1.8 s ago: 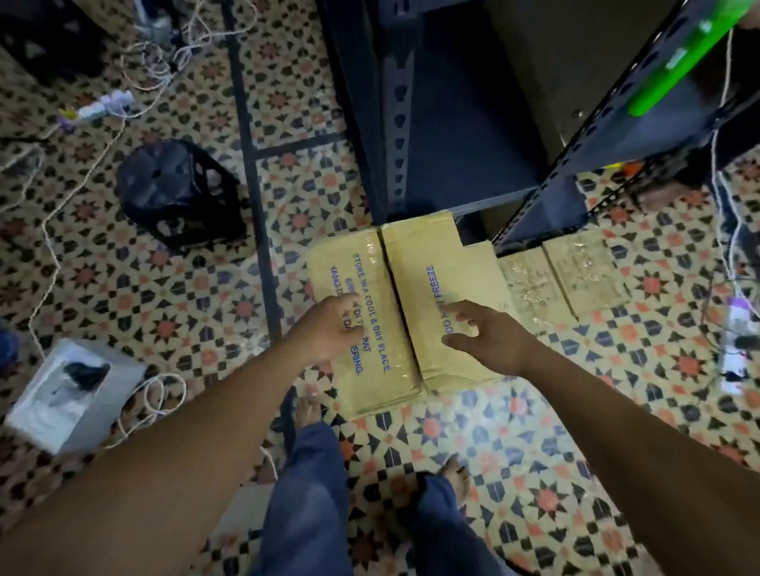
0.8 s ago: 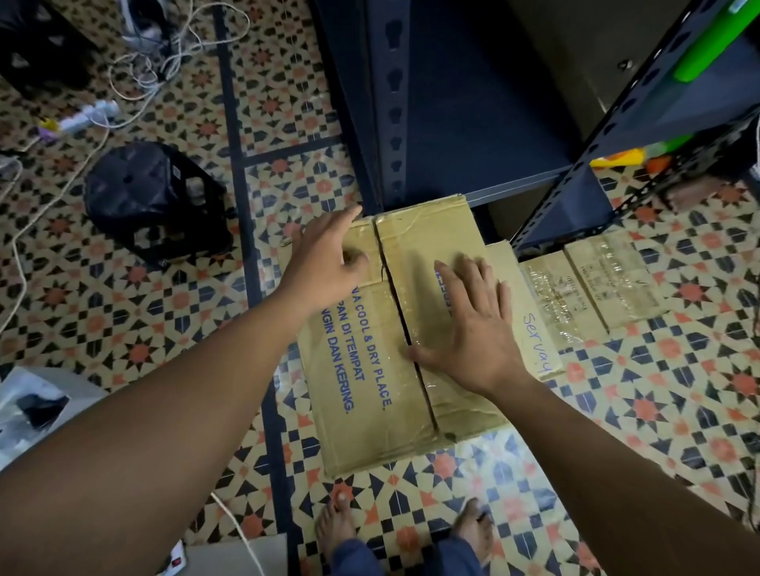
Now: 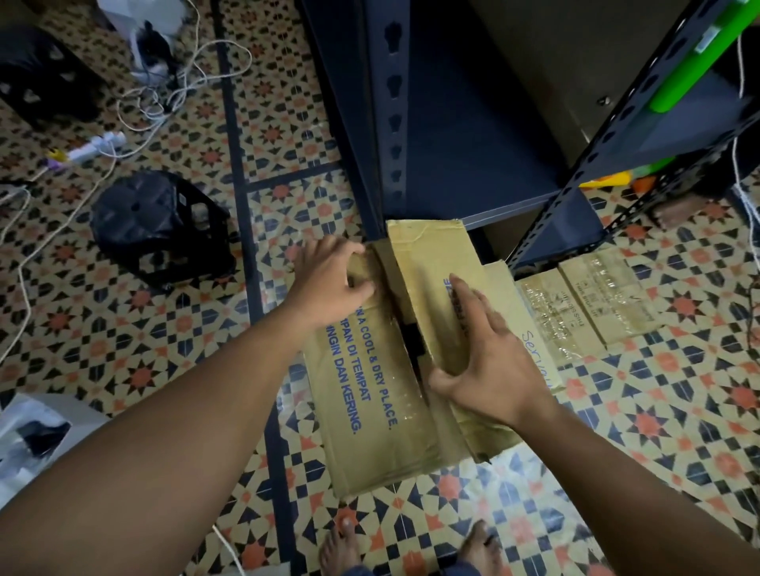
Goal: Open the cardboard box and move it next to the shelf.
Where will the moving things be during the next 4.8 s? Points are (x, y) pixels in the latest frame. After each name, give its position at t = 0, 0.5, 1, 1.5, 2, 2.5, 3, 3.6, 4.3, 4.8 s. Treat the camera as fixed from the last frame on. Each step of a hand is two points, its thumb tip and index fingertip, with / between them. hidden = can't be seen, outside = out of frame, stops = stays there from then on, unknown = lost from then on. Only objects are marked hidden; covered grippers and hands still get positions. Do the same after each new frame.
brown cardboard box: (406, 354) (422, 353) (427, 367) (425, 369) (409, 359) (416, 353) (410, 347) (411, 347) (426, 394) (422, 379)
left hand: (371, 277)/(362, 243) (390, 263)/(356, 240) (319, 303)/(316, 247) (332, 337)/(276, 254) (357, 350)/(314, 302) (337, 325)/(289, 278) (342, 273)/(307, 235) (324, 318)/(286, 257) (331, 339)/(284, 267) (306, 301)/(284, 275)
right hand: (430, 370)/(454, 273) (467, 362)/(438, 308) (562, 346)/(524, 272) (544, 318)/(564, 257) (462, 345)/(476, 298) (470, 298)/(493, 269) (471, 294)/(481, 257) (465, 343)/(459, 344) (546, 428)/(519, 418) (507, 320)/(504, 301)

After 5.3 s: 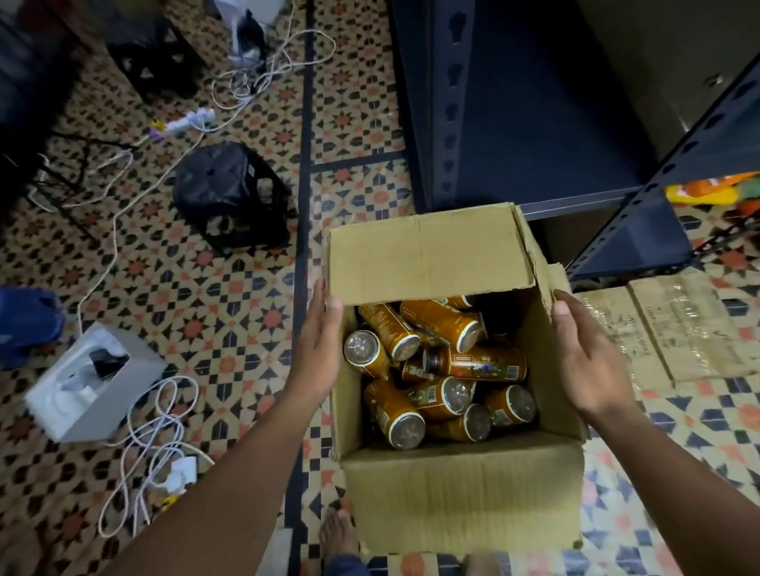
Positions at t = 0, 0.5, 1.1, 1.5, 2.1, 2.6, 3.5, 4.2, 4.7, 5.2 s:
brown cardboard box: (445, 356) (445, 361) (445, 362) (445, 365) (443, 362) (434, 378) (57, 541) (32, 171) (112, 28) (159, 14)
left hand: (332, 297)/(322, 274) (324, 332)/(334, 340) (320, 340)/(267, 328) (280, 341)/(230, 283) (291, 343)/(231, 260) (270, 353)/(205, 255) outside outside (29, 26)/outside (124, 19)/outside
right hand: (559, 306)/(558, 287) (570, 318)/(554, 314) (591, 325)/(654, 334) (619, 329)/(657, 278) (615, 307)/(671, 203) (633, 318)/(659, 189) (287, 381)/(289, 231) (174, 85)/outside outside outside

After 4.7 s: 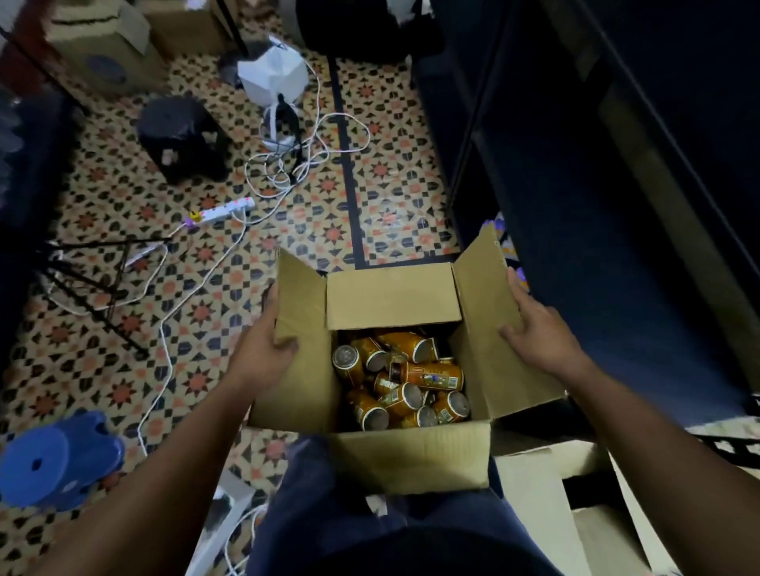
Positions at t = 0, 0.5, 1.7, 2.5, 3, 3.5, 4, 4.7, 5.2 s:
brown cardboard box: (401, 362) (379, 289) (429, 306) (431, 320) (430, 325) (430, 316) stops
left hand: (299, 338)/(276, 278) (314, 261)/(308, 211) (382, 308)/(369, 280) (381, 324)/(359, 296) (408, 311)/(412, 280) (409, 293)/(410, 284) (402, 269)/(422, 257) (414, 288)/(430, 266) (411, 273)/(433, 259)
right hand: (500, 323)/(512, 262) (471, 289)/(495, 239) (483, 301)/(490, 272) (492, 316)/(503, 291) (467, 331)/(482, 313) (461, 342)/(482, 336) (446, 332)/(473, 336) (442, 341)/(469, 346) (451, 333)/(477, 343)

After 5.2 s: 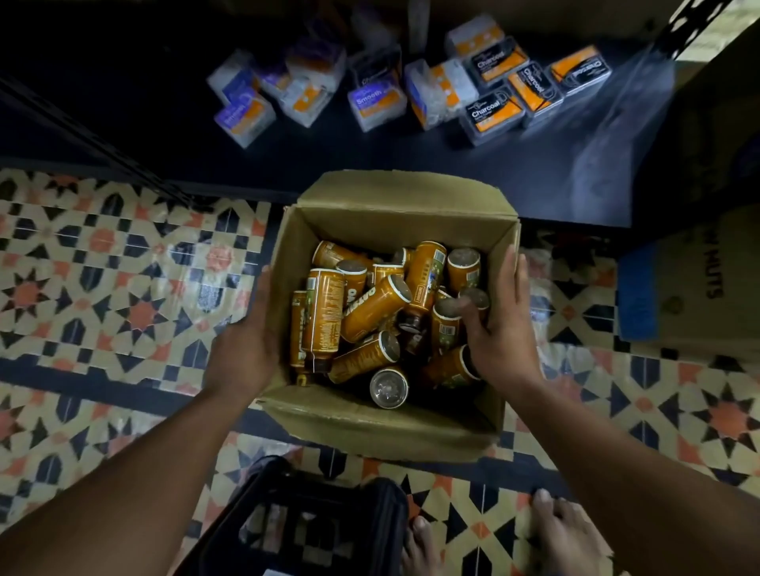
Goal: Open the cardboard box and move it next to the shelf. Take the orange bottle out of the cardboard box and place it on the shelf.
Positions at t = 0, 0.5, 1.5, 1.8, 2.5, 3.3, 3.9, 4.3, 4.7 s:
brown cardboard box: (389, 318) (370, 298) (367, 286) (362, 283) (390, 156) stops
orange Oatside bottle: (324, 312) (324, 312) (324, 312) (324, 312) (278, 274) hidden hidden hidden hidden
orange Oatside bottle: (375, 309) (375, 309) (375, 309) (375, 309) (346, 296) (425, 204) hidden hidden hidden
left hand: (271, 332)/(256, 266) (276, 331)/(238, 263) (282, 335)/(228, 279) (282, 332)/(230, 278) (317, 315)/(287, 279) (243, 214)/(161, 109) unknown
right hand: (463, 297)/(515, 243) (454, 303)/(495, 252) (447, 314)/(483, 251) (448, 313)/(483, 253) (351, 310)/(347, 253) (402, 284)/(447, 196) unknown

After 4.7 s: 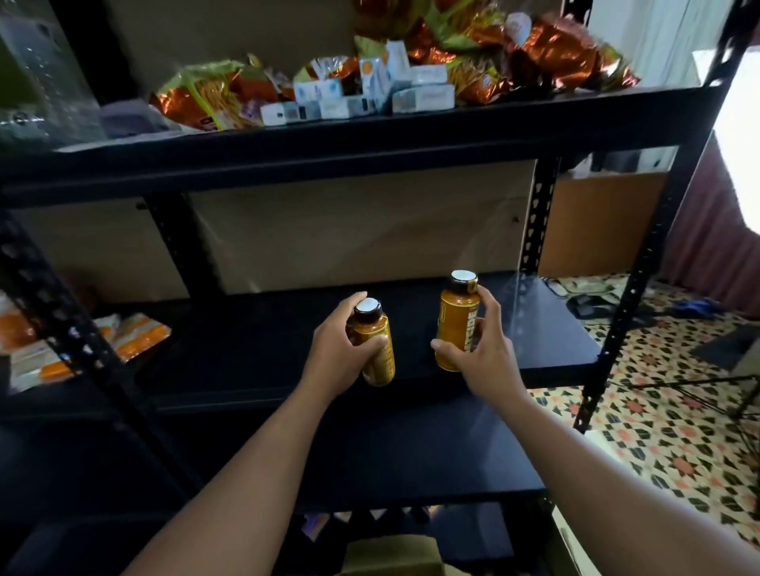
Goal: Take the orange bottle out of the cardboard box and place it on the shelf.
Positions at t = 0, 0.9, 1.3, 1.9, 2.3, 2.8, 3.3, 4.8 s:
orange Oatside bottle: (373, 343) (428, 308) (424, 309) (424, 306) (424, 305) (427, 305) (434, 305) (472, 261)
orange Oatside bottle: (457, 321) (469, 303) (465, 304) (466, 303) (465, 303) (466, 302) (463, 303) (496, 258)
left hand: (385, 338)/(367, 291) (440, 328)/(425, 299) (435, 339)/(420, 313) (440, 333)/(415, 299) (439, 334)/(413, 300) (443, 333)/(411, 293) (446, 334)/(425, 304) (479, 282)/(463, 258)
right hand: (434, 341)/(474, 287) (459, 329)/(479, 279) (458, 331)/(476, 289) (458, 333)/(477, 290) (456, 331)/(477, 290) (457, 331)/(477, 290) (454, 334)/(473, 291) (489, 281)/(512, 240)

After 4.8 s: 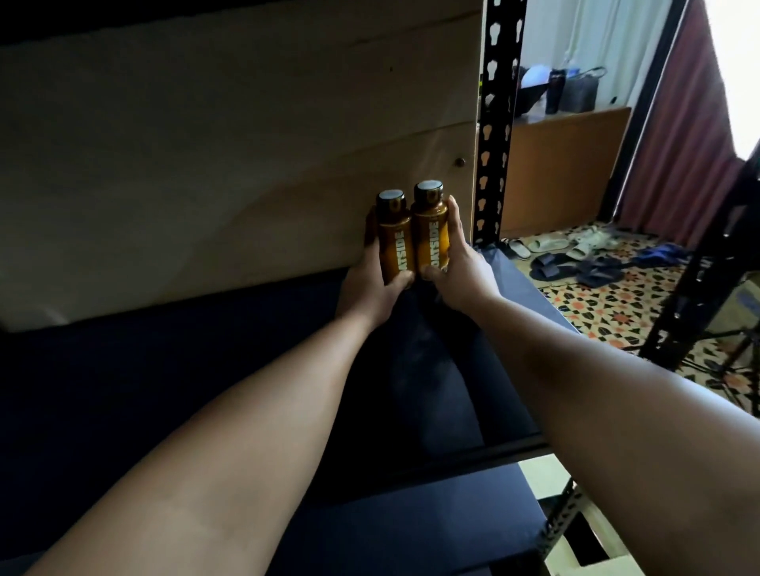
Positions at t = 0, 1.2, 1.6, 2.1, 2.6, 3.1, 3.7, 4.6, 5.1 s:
orange Oatside bottle: (395, 239) (395, 223) (398, 221) (399, 220) (403, 226) (403, 226) hidden hidden hidden
orange Oatside bottle: (431, 230) (434, 216) (436, 214) (437, 213) (440, 219) (440, 219) hidden hidden hidden
left hand: (411, 270)/(383, 234) (409, 256)/(381, 229) (410, 255)/(383, 233) (414, 255)/(384, 230) (415, 311)/(388, 283) (380, 497)/(368, 450) outside outside outside
right hand: (427, 267)/(455, 196) (431, 251)/(457, 198) (434, 249)/(461, 197) (434, 249)/(465, 198) (435, 290)/(462, 253) (436, 488)/(447, 428) outside outside outside

